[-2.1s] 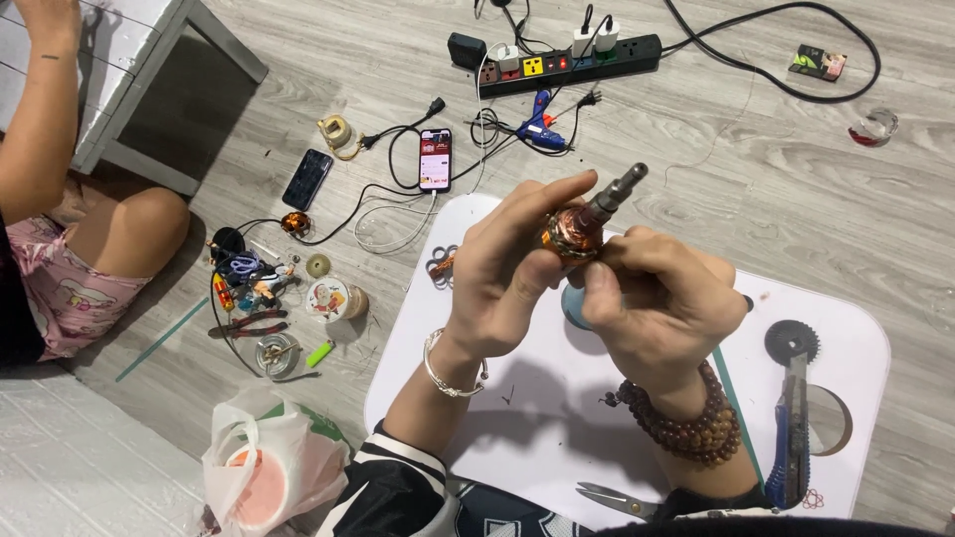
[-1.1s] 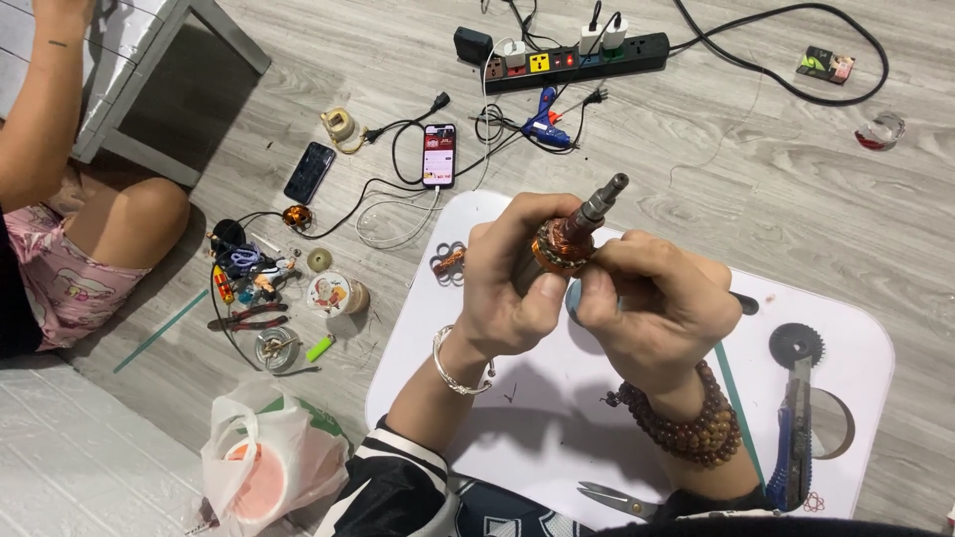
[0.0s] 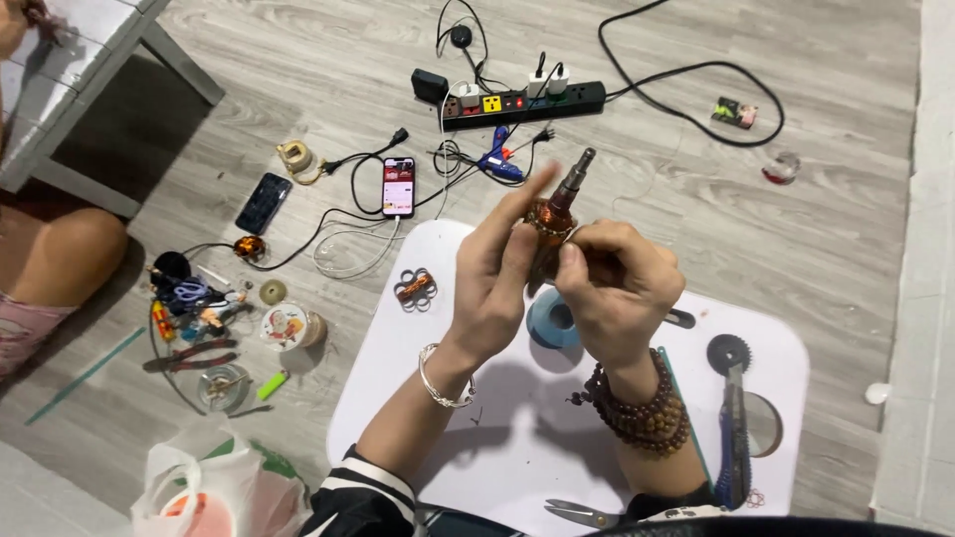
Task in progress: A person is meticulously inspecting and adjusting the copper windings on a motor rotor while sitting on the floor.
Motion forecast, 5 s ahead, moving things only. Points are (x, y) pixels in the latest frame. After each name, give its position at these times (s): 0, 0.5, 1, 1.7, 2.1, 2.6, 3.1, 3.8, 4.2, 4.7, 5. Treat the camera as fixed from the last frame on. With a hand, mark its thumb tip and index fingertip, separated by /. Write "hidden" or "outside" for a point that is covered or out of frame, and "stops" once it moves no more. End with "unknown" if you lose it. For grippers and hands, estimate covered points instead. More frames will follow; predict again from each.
motor rotor with copper windings: (551, 219) (541, 229) (546, 230) (553, 240) (555, 242) (552, 243) (560, 234) (553, 249) (559, 255) stops
left hand: (524, 228)/(551, 171) (532, 251)/(553, 193) (530, 258)/(560, 198) (536, 272)/(566, 209) (539, 273)/(567, 212) (557, 268)/(566, 208) (549, 251)/(566, 196) (537, 284)/(554, 216) (531, 282)/(562, 219) (541, 296)/(558, 227) (530, 291)/(561, 226)
right hand: (566, 239)/(565, 251) (565, 240)/(562, 256) (570, 247)/(567, 262) (575, 262)/(571, 272) (575, 261)/(574, 273) (571, 261)/(575, 277) (584, 264)/(588, 265) (582, 269)/(589, 262) (586, 269)/(596, 261) stops

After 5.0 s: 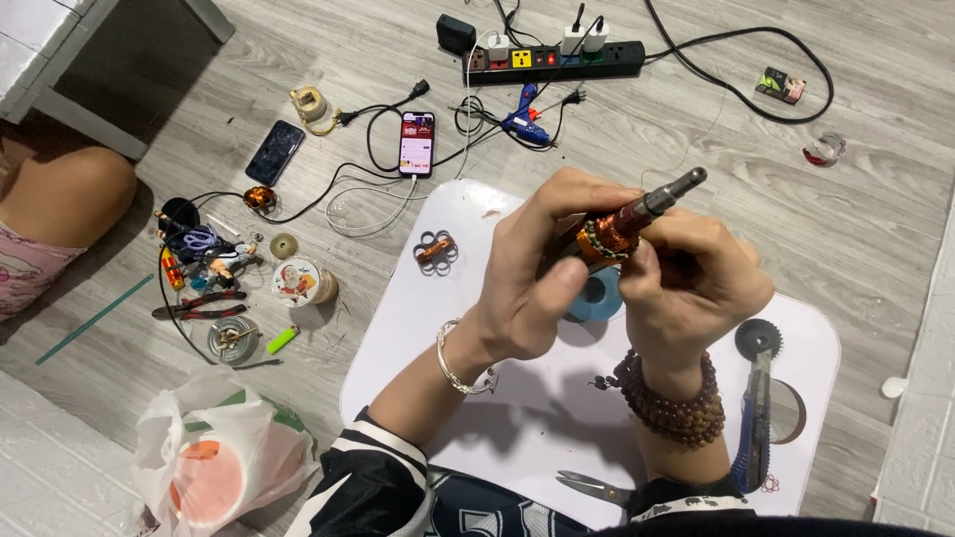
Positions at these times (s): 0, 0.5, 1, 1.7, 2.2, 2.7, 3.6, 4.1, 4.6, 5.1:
motor rotor with copper windings: (609, 237) (609, 235) (597, 228) (599, 222) (604, 219) (581, 228) stops
left hand: (586, 263)/(629, 196) (597, 269)/(630, 200) (583, 240)/(619, 193) (577, 228)/(614, 190) (587, 224)/(619, 176) (566, 265)/(591, 195) (572, 273)/(585, 201) (574, 274)/(585, 202) (578, 275)/(594, 201) (581, 270)/(594, 201)
right hand: (627, 247)/(646, 233) (626, 257)/(638, 244) (608, 266)/(616, 256) (607, 262)/(618, 258) (610, 254)/(624, 247) (597, 260)/(607, 252) (591, 265)/(603, 255) stops

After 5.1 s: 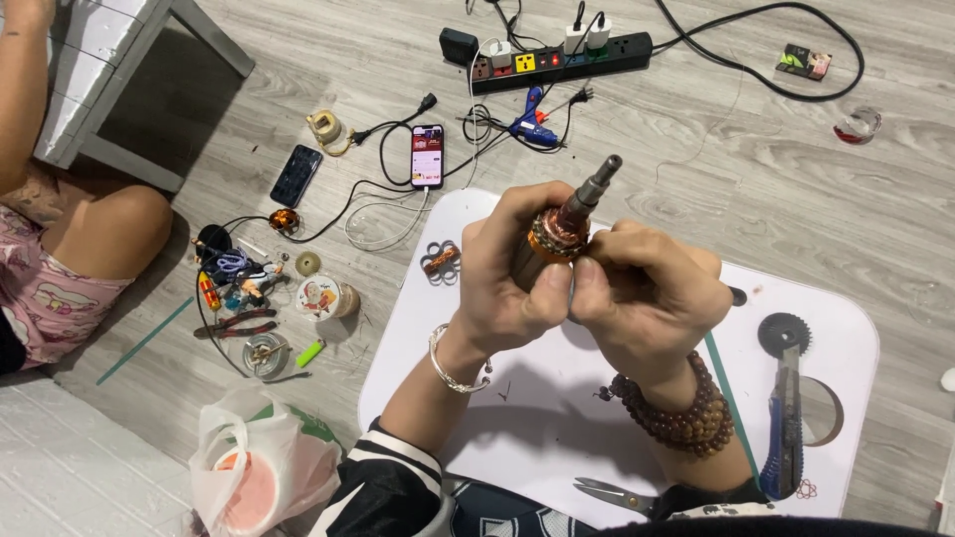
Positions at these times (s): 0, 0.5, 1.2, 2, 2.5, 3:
left hand: (566, 272)/(573, 201) (560, 247)/(576, 198) (554, 269)/(578, 189) stops

